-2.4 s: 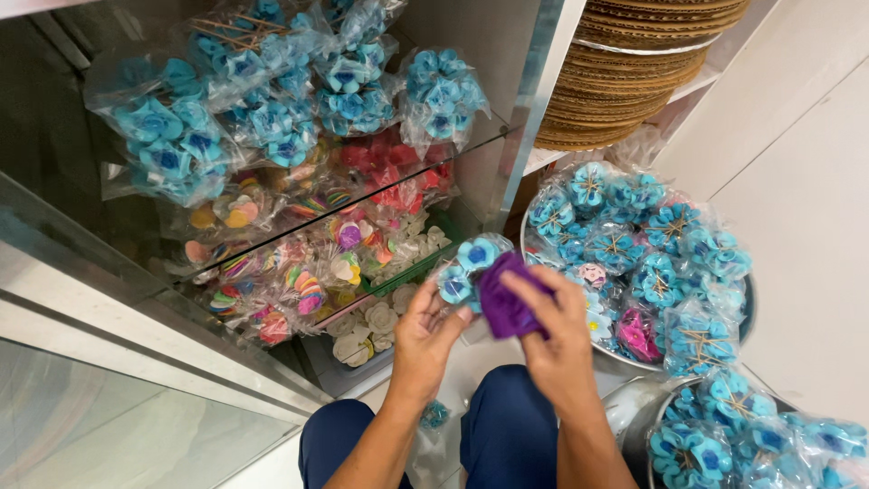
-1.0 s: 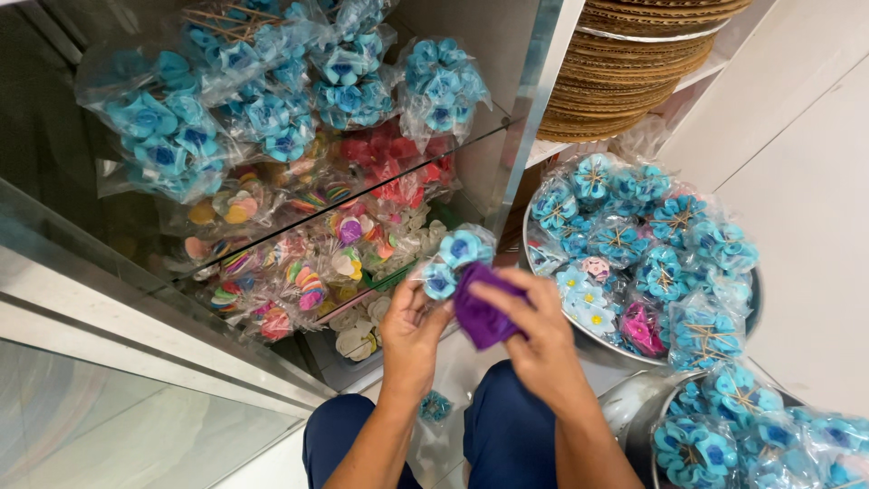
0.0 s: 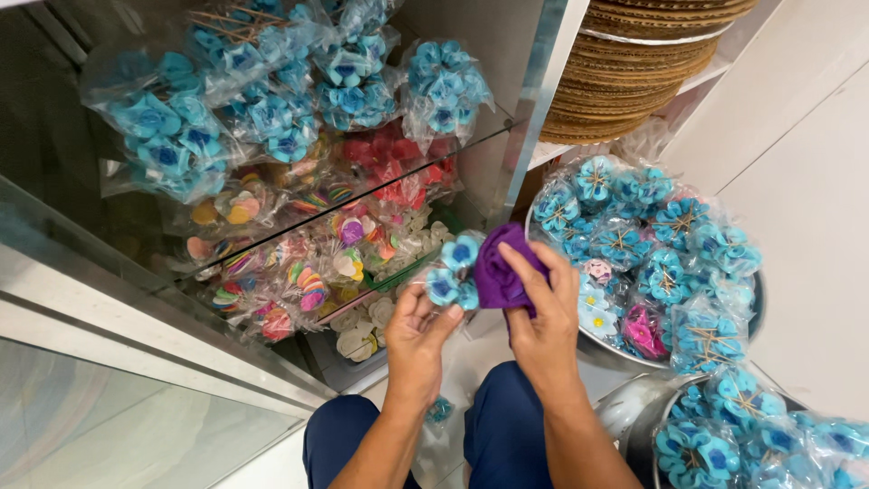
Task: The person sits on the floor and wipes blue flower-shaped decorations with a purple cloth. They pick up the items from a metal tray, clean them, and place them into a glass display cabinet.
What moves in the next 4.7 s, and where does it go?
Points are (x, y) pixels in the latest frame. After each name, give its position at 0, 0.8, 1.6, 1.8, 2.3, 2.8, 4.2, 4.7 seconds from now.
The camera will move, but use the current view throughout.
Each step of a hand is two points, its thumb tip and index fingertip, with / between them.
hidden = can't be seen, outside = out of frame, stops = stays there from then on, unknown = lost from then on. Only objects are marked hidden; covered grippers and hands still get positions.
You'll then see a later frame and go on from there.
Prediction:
purple cloth: (506, 269) (534, 278) (525, 314) (524, 297) (516, 287) (508, 271) (487, 137) (520, 185)
bag of blue flower decorations: (455, 272) (464, 280) (483, 287) (483, 276) (461, 267) (465, 237) (442, 51) (446, 52)
left hand: (459, 309)/(441, 278) (452, 316)/(431, 269) (456, 299)/(463, 282) (456, 305)/(461, 275) (455, 305)/(431, 266) (472, 282)/(445, 232) (433, 77)/(443, 40) (437, 90)/(439, 26)
right hand: (508, 287)/(506, 249) (527, 281)/(538, 248) (526, 309)/(542, 268) (517, 300)/(536, 262) (513, 297)/(512, 264) (501, 280)/(505, 242) (484, 144)/(492, 94) (509, 184)/(534, 137)

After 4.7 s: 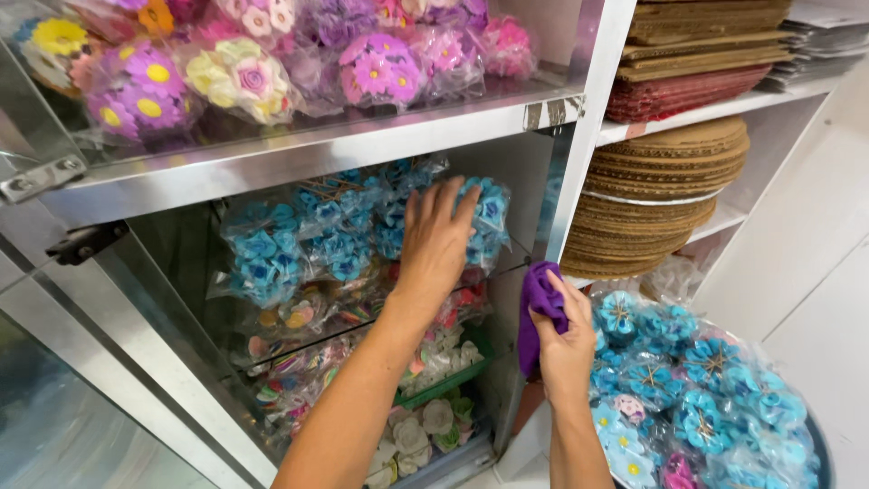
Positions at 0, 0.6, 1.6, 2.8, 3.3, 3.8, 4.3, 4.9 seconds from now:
purple cloth: (540, 310) (548, 388) (530, 433) (627, 432) (569, 406) (496, 412) (516, 394) (512, 404)
bag of blue flower decorations: (580, 335) (580, 335) (580, 335) (595, 344) (534, 380) (482, 374) (488, 386) (479, 380)
left hand: (470, 232)/(473, 190) (485, 323)/(499, 300) (530, 408)/(534, 391) (593, 361)/(582, 335) (546, 400)/(526, 361) (472, 396)/(466, 365) (472, 407)/(465, 385) (460, 406)/(456, 386)
right hand: (530, 308)/(551, 270) (542, 388)/(556, 354) (525, 442)/(531, 410) (624, 426)/(658, 409) (559, 412)/(580, 380) (500, 438)/(491, 393) (523, 416)/(514, 372) (531, 431)/(508, 383)

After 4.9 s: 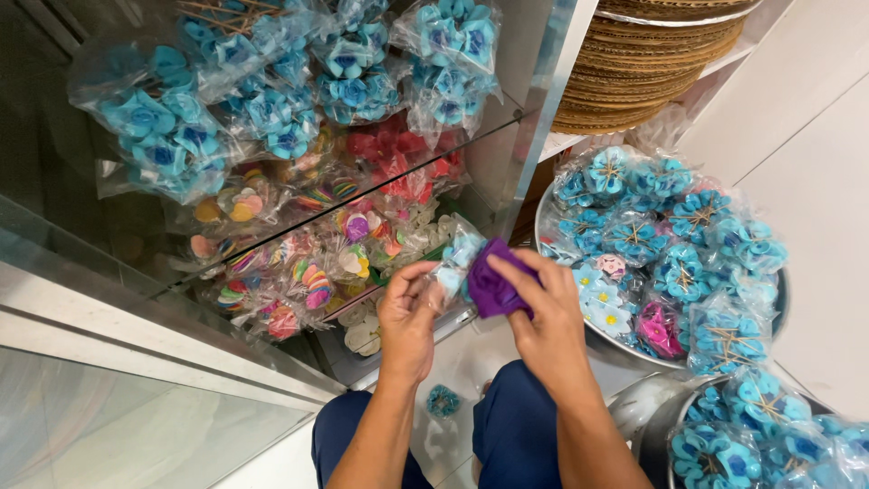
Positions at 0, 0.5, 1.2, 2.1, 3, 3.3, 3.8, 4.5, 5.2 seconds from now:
purple cloth: (498, 280) (467, 314) (472, 322) (521, 291) (481, 289) (497, 293) (515, 314) (520, 278) (492, 267)
bag of blue flower decorations: (460, 258) (467, 257) (472, 256) (477, 284) (472, 261) (462, 267) (468, 266) (480, 253) (466, 233)
left hand: (441, 286)/(434, 266) (434, 281)/(429, 266) (434, 279)/(430, 263) (453, 291)/(449, 275) (451, 284)/(448, 270) (438, 281)/(435, 268) (427, 267)/(412, 239) (486, 310)/(469, 255) (463, 270)/(467, 240)
right hand: (518, 304)/(494, 260) (496, 330)/(454, 296) (497, 336)/(456, 309) (538, 308)/(515, 273) (502, 303)/(472, 273) (515, 310)/(485, 277) (523, 286)/(520, 271) (514, 281)/(529, 237) (498, 281)/(493, 245)

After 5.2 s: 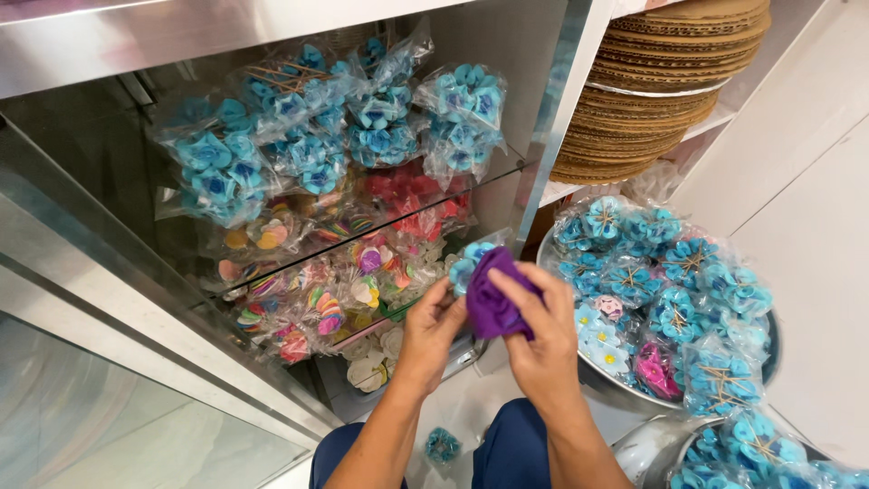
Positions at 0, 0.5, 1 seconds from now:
purple cloth: (497, 295) (522, 276) (504, 299)
right hand: (502, 309)/(498, 274) (524, 296)/(521, 253) (503, 314)/(500, 278)

